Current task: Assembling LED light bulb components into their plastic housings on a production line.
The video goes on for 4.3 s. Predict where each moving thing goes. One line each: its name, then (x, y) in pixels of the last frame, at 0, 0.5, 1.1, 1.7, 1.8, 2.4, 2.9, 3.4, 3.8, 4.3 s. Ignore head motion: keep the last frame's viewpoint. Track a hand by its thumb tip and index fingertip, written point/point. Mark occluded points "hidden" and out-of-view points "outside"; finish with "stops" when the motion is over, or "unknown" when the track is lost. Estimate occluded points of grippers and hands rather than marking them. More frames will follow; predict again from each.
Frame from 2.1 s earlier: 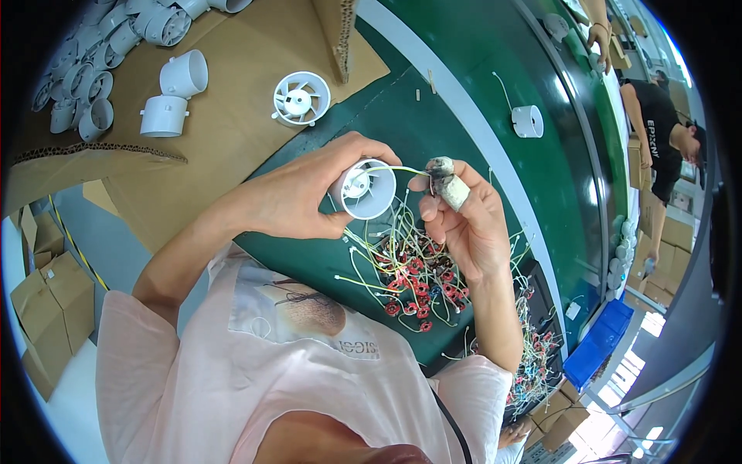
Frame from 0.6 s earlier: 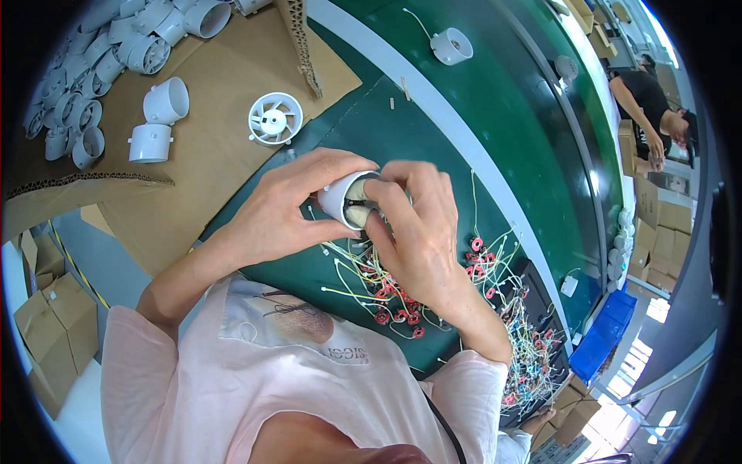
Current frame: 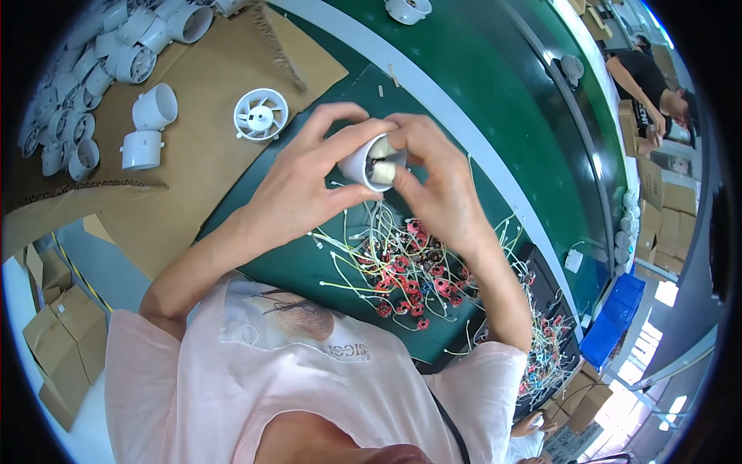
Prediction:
white plastic housing: (370, 161) outside outside outside outside outside hidden hidden hidden hidden
small wired coil board: (376, 162) (493, 62) hidden hidden hidden hidden hidden hidden hidden hidden
white plastic housing: (261, 115) (278, 107) (305, 172) (298, 163) (297, 161) (316, 183) (312, 185) (308, 182) (308, 173) (422, 39)
small wired coil board: hidden hidden (481, 213) (396, 202) (381, 194) (324, 188) (302, 188) (296, 187) (303, 174) hidden
left hand: (366, 198)/(380, 133) (310, 134)/(318, 87) (299, 215)/(317, 142) (294, 196)/(288, 125) (292, 192)/(286, 121) (296, 208)/(304, 144) (299, 210)/(299, 141) (305, 208)/(302, 146) (310, 199)/(304, 142) (138, 193)/(124, 153)
right hand: (392, 168)/(387, 144) (510, 157)/(513, 138) (495, 214)/(480, 187) (402, 211)/(391, 173) (392, 201)/(378, 164) (336, 211)/(324, 169) (326, 195)/(311, 166) (328, 194)/(310, 173) (321, 186)/(320, 161) (460, 36)/(466, 17)

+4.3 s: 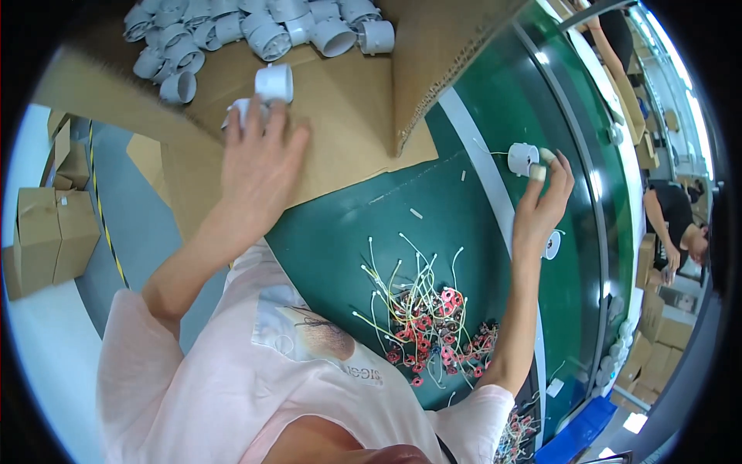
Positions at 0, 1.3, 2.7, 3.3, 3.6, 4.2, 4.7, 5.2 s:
white plastic housing: (523, 159) (543, 182) hidden hidden hidden hidden hidden hidden
white plastic housing: (241, 115) (401, 79) stops
white plastic housing: hidden hidden hidden hidden (429, 83) (451, 154) (441, 155) (441, 155)
small wired coil board: hidden hidden hidden hidden hidden (476, 262) (519, 246) (510, 241)
large open cardboard box: (296, 99) (265, 84) (269, 116) (290, 121) (293, 106) stops
left hand: (291, 154)/(303, 119) (178, 30)/(154, 17) (392, 52)/(390, 45) (448, 81)/(443, 70) (446, 90)/(446, 81) (437, 170)/(466, 161) (418, 318)/(527, 385) (473, 321)/(567, 395)
right hand: (543, 165)/(549, 154) (390, 62)/(409, 41) (206, 196)/(196, 174) (277, 256)/(265, 228) (432, 268)/(425, 248) (476, 268)/(485, 258) (513, 252)/(522, 236) (514, 249)/(511, 224)

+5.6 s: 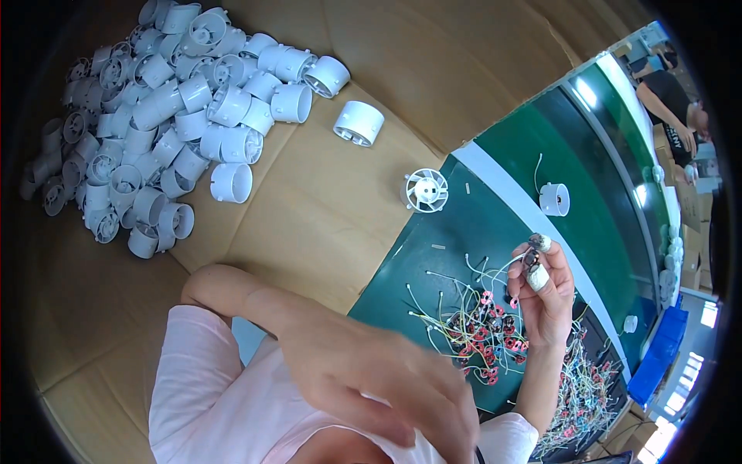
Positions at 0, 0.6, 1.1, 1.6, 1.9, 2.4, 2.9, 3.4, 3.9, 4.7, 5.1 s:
white plastic housing: (425, 190) (423, 186) (447, 220) (441, 229) (440, 232) (439, 244) (435, 239) (435, 260) (445, 245) (453, 238) (452, 241)
small wired coil board: (532, 260) (529, 223) (535, 229) (505, 230) (501, 232) (506, 228) (484, 282) (485, 286) (473, 253) (463, 245) (456, 244)
left hand: (399, 451)/outside (409, 215)/(445, 180) (439, 254)/(465, 192) (428, 261)/(460, 200) (428, 264)/(459, 203) (428, 278)/(463, 224) (418, 272)/(458, 219) (408, 278)/(459, 248) (434, 264)/(474, 222) (441, 261)/(465, 215) (447, 262)/(467, 217)
right hand: (539, 268)/(533, 234) (536, 228)/(531, 201) (537, 243)/(544, 214) (504, 246)/(517, 219) (499, 247)/(514, 222) (499, 239)/(513, 223) (489, 291)/(491, 271) (489, 290)/(481, 274) (475, 270)/(473, 245) (477, 250)/(478, 231) (468, 250)/(473, 232)

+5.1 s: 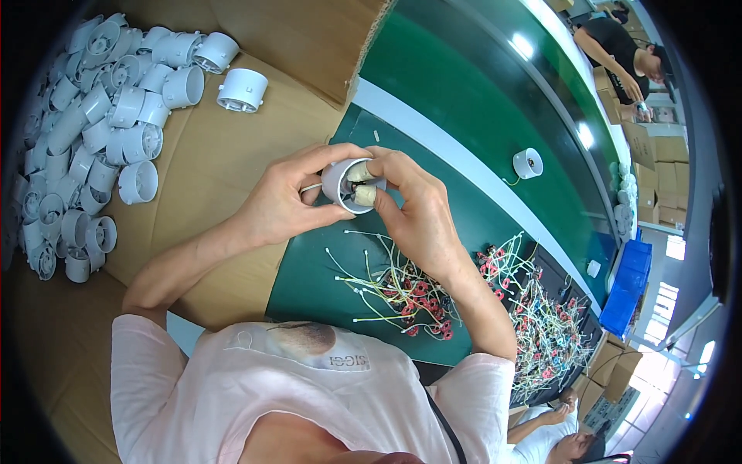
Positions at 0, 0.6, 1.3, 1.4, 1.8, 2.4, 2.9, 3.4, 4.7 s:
white plastic housing: (242, 89) (262, 91) (282, 93) (281, 90) (262, 98) (299, 152) (287, 149) (289, 179) (284, 184)
white plastic housing: (351, 184) (512, 142) (512, 142) (512, 142) (512, 142) (512, 142) (512, 142) hidden hidden
small wired coil board: (354, 186) (513, 141) (513, 141) (513, 141) (513, 141) (513, 141) hidden hidden hidden
bunch of wired coil boards: (496, 269) (496, 269) (427, 188) (402, 172) (379, 198) (379, 198) (379, 198) (379, 198) hidden
small wired coil board: hidden hidden (532, 231) (532, 231) (520, 221) (453, 151) (400, 89) (336, 120) (278, 185)
left hand: (347, 210)/(362, 151) (313, 114)/(314, 86) (319, 112)/(331, 85) (315, 110)/(328, 81) (270, 111)/(284, 70) (273, 195)/(297, 114) (230, 183)/(303, 128) (254, 225)/(304, 158) (267, 223)/(296, 149)
right hand: (371, 191)/(371, 167) (570, 230)/(583, 214) (450, 224)/(464, 205) (427, 209)/(436, 188) (522, 222)/(528, 213) (470, 173)/(471, 104) (417, 117)/(430, 61) (354, 146)/(362, 91) (302, 187)/(289, 157)

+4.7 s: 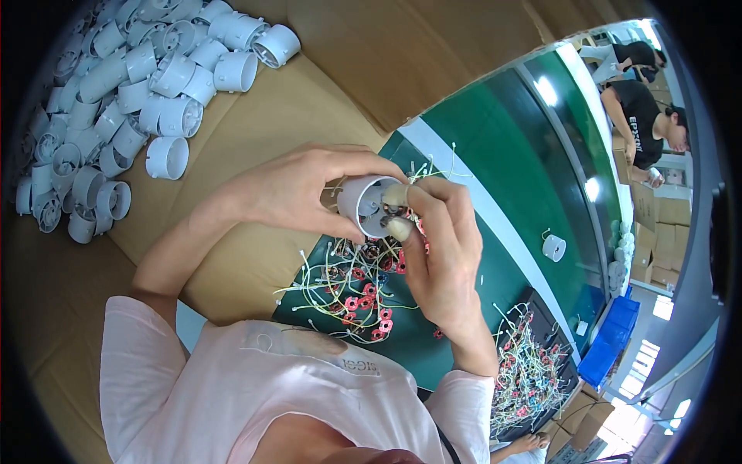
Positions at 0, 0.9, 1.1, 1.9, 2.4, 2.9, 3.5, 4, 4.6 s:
white plastic housing: (370, 205) (394, 192) (418, 175) (480, 119) (480, 119) hidden hidden hidden hidden
small wired coil board: (394, 212) (400, 192) (429, 177) (484, 120) (484, 120) hidden hidden hidden hidden
white plastic housing: (276, 45) (276, 45) (276, 45) (317, 83) (320, 98) (365, 165) (369, 159) (368, 152) (367, 146)
small wired coil board: hidden hidden hidden hidden (438, 247) (490, 265) (443, 229) (409, 239) (420, 217)
white plastic housing: (235, 71) (235, 71) (235, 71) (240, 73) (243, 102) stops
left hand: (357, 239)/(399, 180) (385, 224)/(416, 169) (386, 193)/(411, 135) (306, 98)/(331, 63) (313, 116)/(343, 72) (369, 211)/(404, 135) (388, 197)/(398, 127) (382, 189)/(390, 114) (368, 184)/(392, 111)
right hand: (404, 217)/(408, 191) (414, 207)/(411, 180) (442, 184)/(441, 160) (403, 218)/(392, 200) (425, 265)/(428, 233) (522, 279)/(472, 228) (467, 244)/(445, 189) (430, 250)/(409, 210) (441, 232)/(421, 199)

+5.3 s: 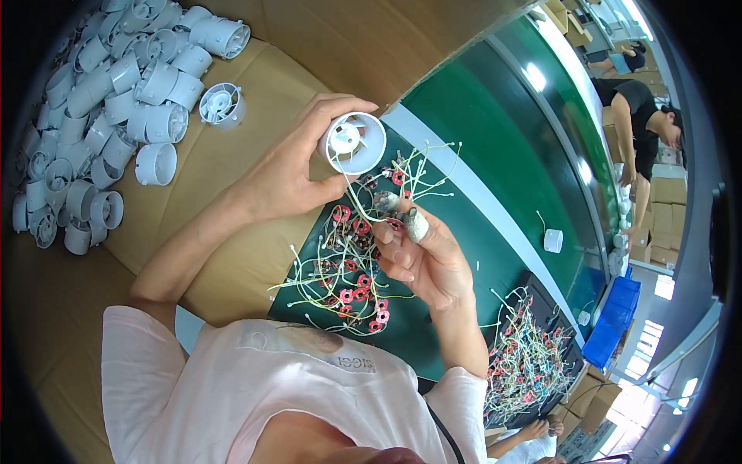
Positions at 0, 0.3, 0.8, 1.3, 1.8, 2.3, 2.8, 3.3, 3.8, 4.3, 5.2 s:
white plastic housing: (354, 143) (350, 143) (366, 182) (375, 168) (383, 174) (385, 174) (379, 156) (461, 120) (435, 102) (435, 102) hidden
small wired coil board: (395, 219) (390, 217) (384, 192) (413, 175) (393, 179) (391, 173) (385, 155) (468, 120) (438, 102) hidden hidden
white plastic housing: (231, 38) (231, 38) (231, 38) (231, 38) (231, 38) (231, 38) (231, 38) (235, 40) (237, 55) (340, 128) (328, 128)
left hand: (345, 174)/(372, 107) (346, 180)/(364, 110) (354, 185)/(377, 142) (367, 201)/(396, 137) (376, 199)/(407, 141) (387, 197)/(409, 142) (383, 181)/(396, 130) (247, 53)/(255, 21) (236, 74)/(252, 34) (344, 168)/(362, 94) (326, 156)/(350, 119)
right hand: (427, 216)/(392, 200) (416, 214)/(381, 193) (392, 204)/(384, 173) (413, 188)/(411, 161) (403, 188)/(402, 163) (400, 189)/(406, 165) (390, 165)/(395, 149) (474, 127)/(473, 116) (487, 163)/(490, 144) (442, 192)/(442, 168) (450, 191)/(452, 171)

